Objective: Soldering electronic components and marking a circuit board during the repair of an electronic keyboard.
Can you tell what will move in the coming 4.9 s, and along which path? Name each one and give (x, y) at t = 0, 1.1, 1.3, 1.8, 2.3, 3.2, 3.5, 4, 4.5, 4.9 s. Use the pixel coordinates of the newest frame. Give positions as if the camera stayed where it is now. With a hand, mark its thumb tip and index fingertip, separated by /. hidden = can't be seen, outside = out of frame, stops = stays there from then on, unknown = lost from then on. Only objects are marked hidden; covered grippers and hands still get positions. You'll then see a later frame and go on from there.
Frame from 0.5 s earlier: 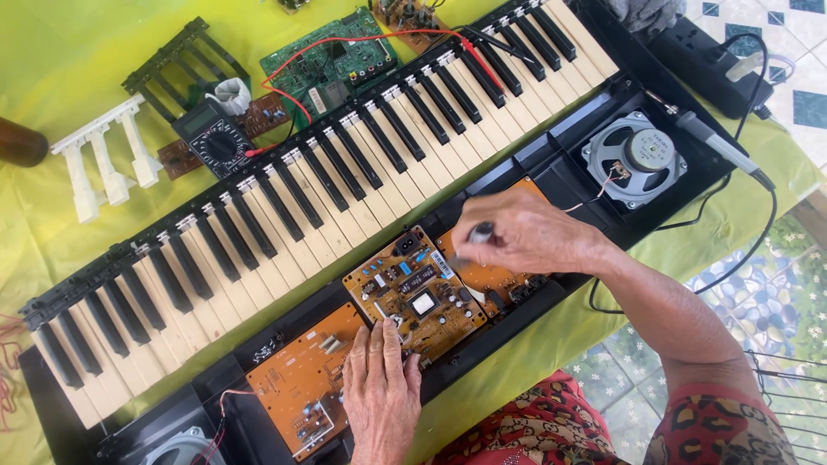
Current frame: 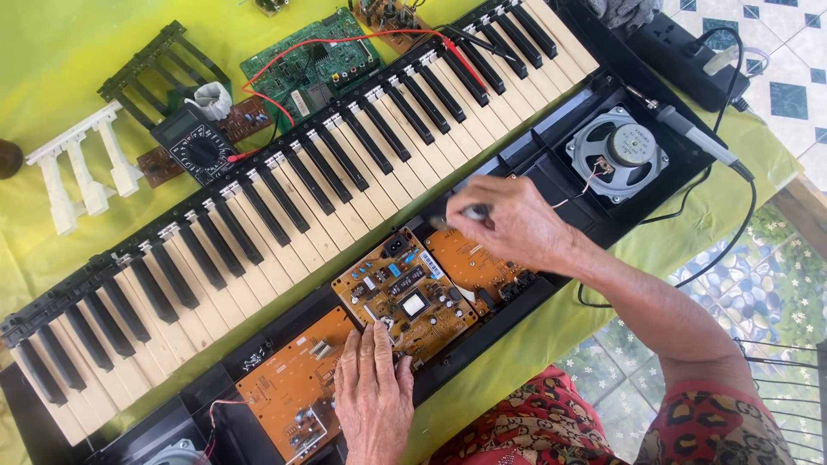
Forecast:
small paintbrush with a black and gray handle: (465, 216) (526, 222) (563, 175) (481, 224) (503, 170) (578, 190) (567, 196) (553, 197) (547, 230) (547, 197)
right hand: (454, 209)/(454, 216) (522, 207)/(521, 218) (559, 162)/(555, 167) (465, 228)/(472, 231) (493, 153)/(500, 169) (570, 179)/(610, 217) (553, 190)/(571, 208) (545, 207)/(542, 201) (535, 232)/(535, 239) (536, 197)/(564, 206)

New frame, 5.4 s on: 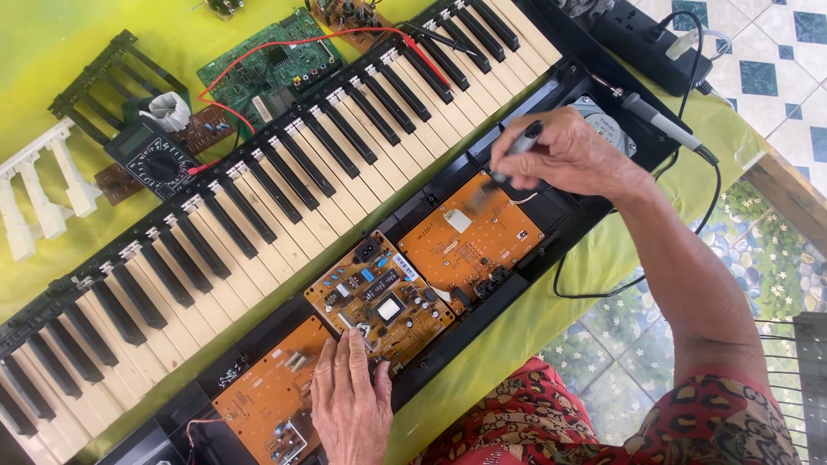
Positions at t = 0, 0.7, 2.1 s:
small paintbrush with a black and gray handle: (508, 161) (483, 242) (453, 241)
right hand: (501, 168)/(491, 170) (477, 245)/(472, 244) (435, 240)/(441, 241)

